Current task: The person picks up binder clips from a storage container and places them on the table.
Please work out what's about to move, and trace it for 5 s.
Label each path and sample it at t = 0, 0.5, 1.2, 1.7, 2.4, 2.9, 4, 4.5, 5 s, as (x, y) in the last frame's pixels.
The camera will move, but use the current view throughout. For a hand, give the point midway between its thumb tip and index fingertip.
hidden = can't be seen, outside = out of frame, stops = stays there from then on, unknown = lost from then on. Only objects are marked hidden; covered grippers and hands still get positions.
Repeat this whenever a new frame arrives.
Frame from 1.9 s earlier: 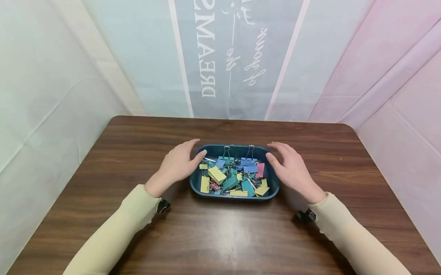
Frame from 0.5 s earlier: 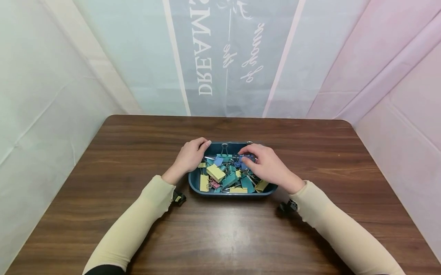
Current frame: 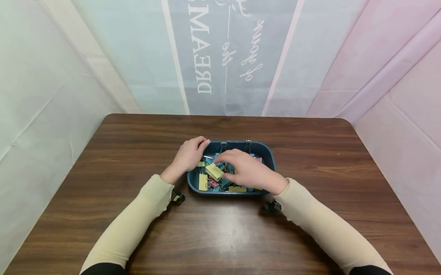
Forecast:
large yellow binder clip: (214, 172) (215, 173) (216, 175) (215, 172) (229, 157) (269, 150) (282, 155) stops
right hand: (221, 171) (218, 175) (218, 176) (218, 173) (235, 159) (275, 153) (285, 157) (285, 150) (251, 162)

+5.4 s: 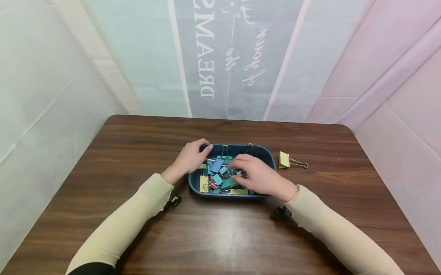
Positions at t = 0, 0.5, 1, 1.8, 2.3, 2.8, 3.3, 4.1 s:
small teal binder clip: (217, 180) (217, 180) (218, 182) (220, 177) (254, 163) (297, 166) (297, 177) (297, 174)
right hand: (233, 176) (219, 183) (219, 185) (221, 181) (255, 165) (300, 169) (299, 179) (300, 169)

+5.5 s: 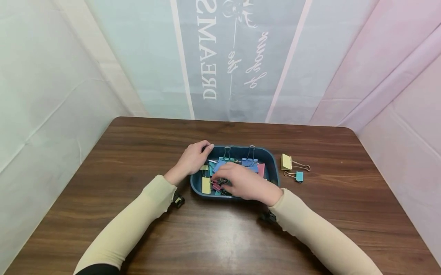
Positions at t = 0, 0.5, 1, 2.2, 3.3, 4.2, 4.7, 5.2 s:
small pink binder clip: (216, 187) (215, 187) (216, 185) (256, 161) (295, 167) stops
right hand: (219, 186) (216, 189) (215, 189) (258, 163) (299, 168) (300, 170) (301, 167) (271, 163)

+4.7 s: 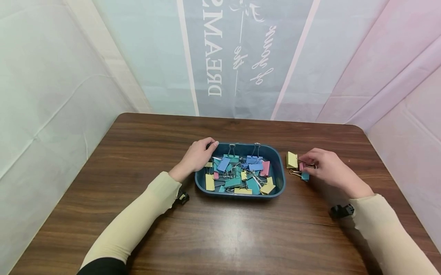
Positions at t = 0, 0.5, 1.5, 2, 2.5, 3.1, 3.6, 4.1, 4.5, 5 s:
medium yellow binder clip: (210, 182) (210, 182) (210, 182) (210, 182) (210, 180) (209, 178) (212, 171) (244, 151) (280, 142) (296, 144)
right hand: (307, 165) (278, 161) (216, 186) (210, 185) (210, 183) (209, 180) (215, 172) (248, 152) (285, 144) (301, 145)

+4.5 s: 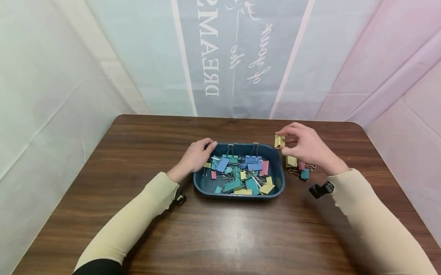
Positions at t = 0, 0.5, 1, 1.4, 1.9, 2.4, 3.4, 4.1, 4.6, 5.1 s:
medium yellow binder clip: (279, 141) (295, 143) (295, 147) stops
small yellow binder clip: (207, 165) (207, 165) (207, 165) (207, 165) (207, 165) (207, 165) (207, 165) (209, 168) (216, 166) (225, 164)
small pink binder clip: (214, 175) (214, 175) (214, 175) (214, 175) (214, 175) (214, 175) (214, 175) (210, 179) (211, 183) (210, 186)
right hand: (284, 143) (300, 143) (297, 146) (300, 143) (275, 145) (238, 149) (211, 169) (210, 173) (212, 175) (215, 177)

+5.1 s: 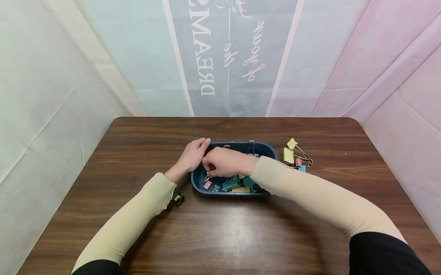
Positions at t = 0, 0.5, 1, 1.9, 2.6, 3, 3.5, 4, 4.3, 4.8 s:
small yellow binder clip: (220, 162) (230, 158) (276, 147) (309, 153) stops
right hand: (211, 175) (234, 162) (282, 147) (314, 151) (313, 147) (293, 142) (245, 167) (215, 186) (209, 188) (206, 190)

